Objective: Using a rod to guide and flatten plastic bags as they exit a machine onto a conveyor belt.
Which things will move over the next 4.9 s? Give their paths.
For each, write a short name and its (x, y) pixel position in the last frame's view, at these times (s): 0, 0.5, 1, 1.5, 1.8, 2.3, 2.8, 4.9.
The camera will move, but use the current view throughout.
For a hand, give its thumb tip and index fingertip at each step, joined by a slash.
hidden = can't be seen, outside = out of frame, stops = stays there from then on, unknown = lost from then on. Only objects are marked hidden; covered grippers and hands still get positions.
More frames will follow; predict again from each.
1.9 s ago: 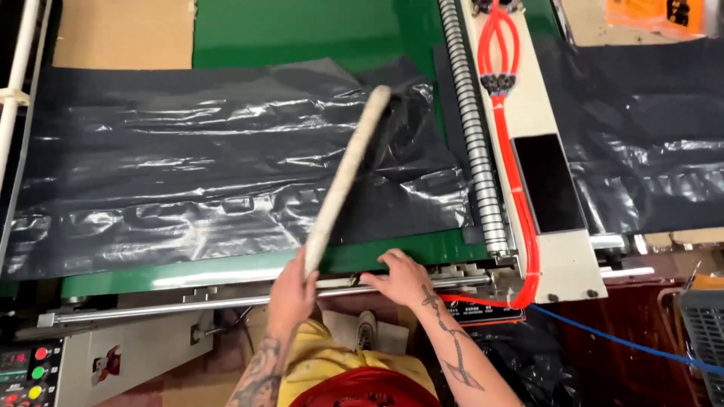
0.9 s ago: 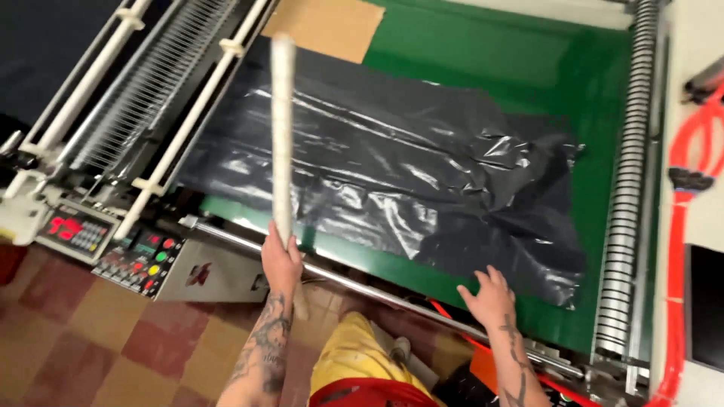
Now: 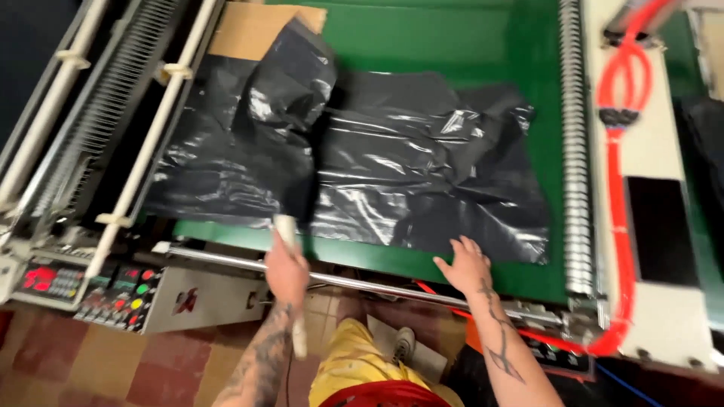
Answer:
long white wrapped rod: (286, 230) (477, 224) (237, 193) (200, 203) (339, 199) (445, 210) (222, 192) (192, 209)
black plastic bag: (243, 136) (344, 155) (357, 167) (357, 167) (357, 167) hidden hidden hidden
black plastic bag: hidden hidden hidden (200, 146) (280, 150) (336, 162) (336, 162) hidden
left hand: (296, 248)/(276, 233) (428, 285)/(427, 255) (255, 255)/(233, 242) (236, 238)/(209, 233) (339, 261)/(324, 242) (402, 281)/(399, 252) (252, 246)/(228, 237) (221, 231)/(196, 229)
right hand: (437, 258)/(453, 242) (453, 258)/(456, 253) (442, 259)/(459, 247) (441, 260)/(456, 250) (446, 261)/(457, 250) (450, 258)/(455, 247) (442, 265)/(460, 250) (281, 206)/(283, 216)

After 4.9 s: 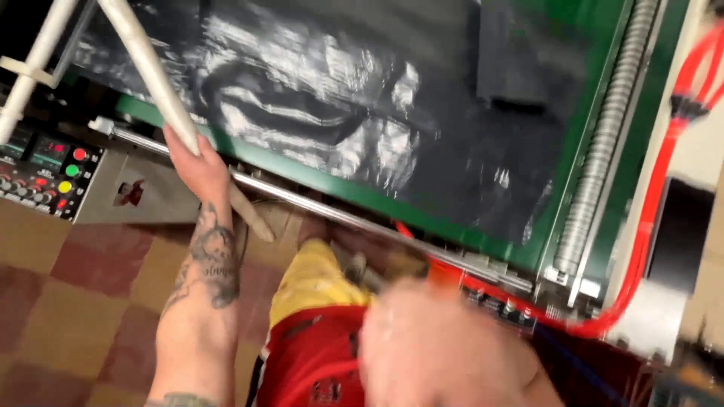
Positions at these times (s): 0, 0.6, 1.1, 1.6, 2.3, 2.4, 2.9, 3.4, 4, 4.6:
long white wrapped rod: (164, 96) (456, 225) (367, 130) (180, 63) (442, 214) (487, 202) (342, 103) (162, 72) (462, 173) (389, 133)
left hand: (200, 134)/(167, 124) (447, 245)/(446, 234) (337, 208)/(332, 177) (228, 153)/(200, 136) (428, 243)/(426, 218) (443, 252)/(444, 229) (315, 190)/(303, 162) (224, 154)/(192, 141) (418, 238)/(420, 211) (339, 213)/(334, 186)
right hand: (334, 140)/(328, 152) (445, 235)/(453, 231) unknown

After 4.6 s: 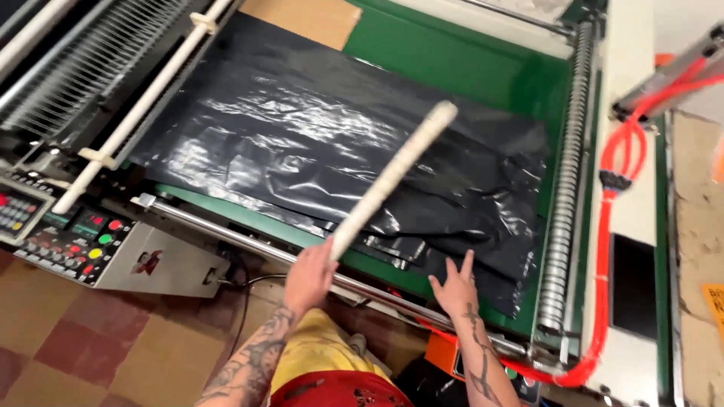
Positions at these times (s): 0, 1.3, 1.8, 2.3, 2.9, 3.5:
long white wrapped rod: (379, 192) (453, 227) (392, 196) (208, 144) (457, 238) (322, 166)
left hand: (336, 263)/(332, 239) (419, 290)/(418, 261) (350, 259)/(347, 233) (245, 210)/(217, 200) (416, 293)/(423, 270) (302, 237)/(292, 215)
right hand: (431, 279)/(450, 263) (444, 281)/(462, 274) (443, 268)/(456, 260) (426, 268)/(439, 251) (437, 283)/(453, 280) (443, 273)/(449, 271)

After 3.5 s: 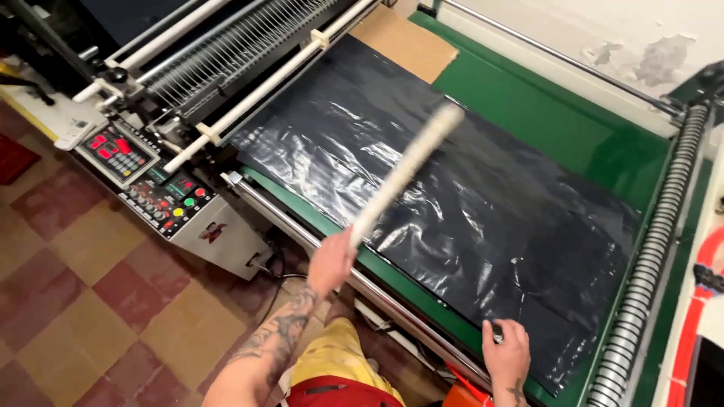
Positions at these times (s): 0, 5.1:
long white wrapped rod: (391, 188) (474, 303)
left hand: (356, 250)/(352, 226) (448, 329)/(451, 307)
right hand: (486, 323)/(492, 324) (437, 330)/(445, 345)

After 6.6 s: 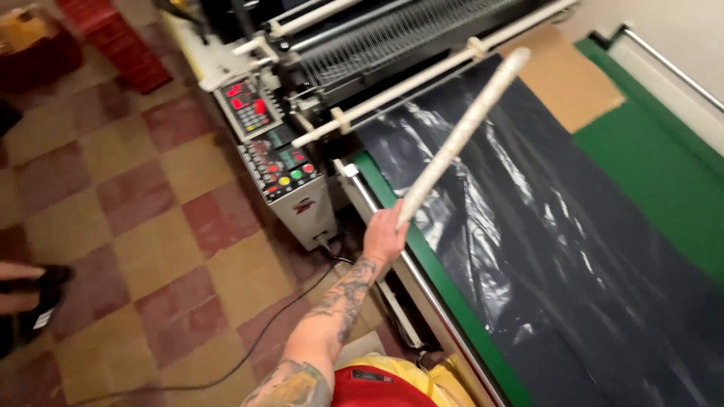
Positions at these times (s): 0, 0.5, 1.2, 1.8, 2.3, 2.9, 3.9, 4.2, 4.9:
long white wrapped rod: (449, 153) (410, 151) outside (450, 159) (436, 162) (606, 393) (430, 155) (487, 220) (553, 337)
left hand: (407, 224)/(400, 201) (398, 218)/(389, 198) outside/(548, 391) (424, 224)/(414, 201) (420, 226)/(408, 203) outside/(547, 387) (414, 226)/(401, 206) (446, 279)/(444, 252) (455, 347)/(473, 325)

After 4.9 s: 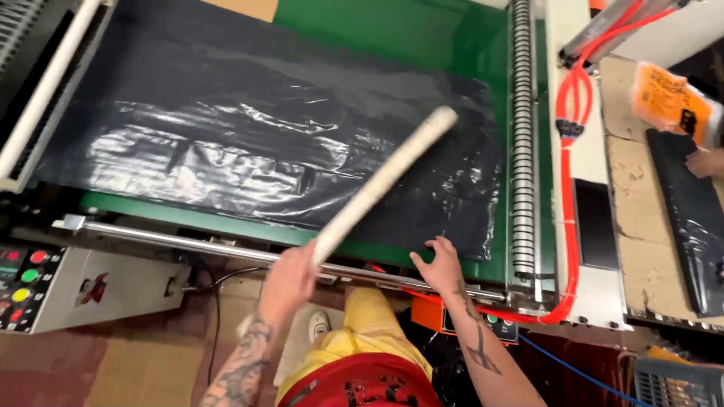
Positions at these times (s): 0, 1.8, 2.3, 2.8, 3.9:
long white wrapped rod: (368, 198) (328, 191) (115, 145) (326, 209) (126, 136)
left hand: (317, 270)/(315, 242) (304, 250)/(296, 230) (177, 225)/(145, 219) (325, 254)/(311, 234) (184, 226)/(151, 219)

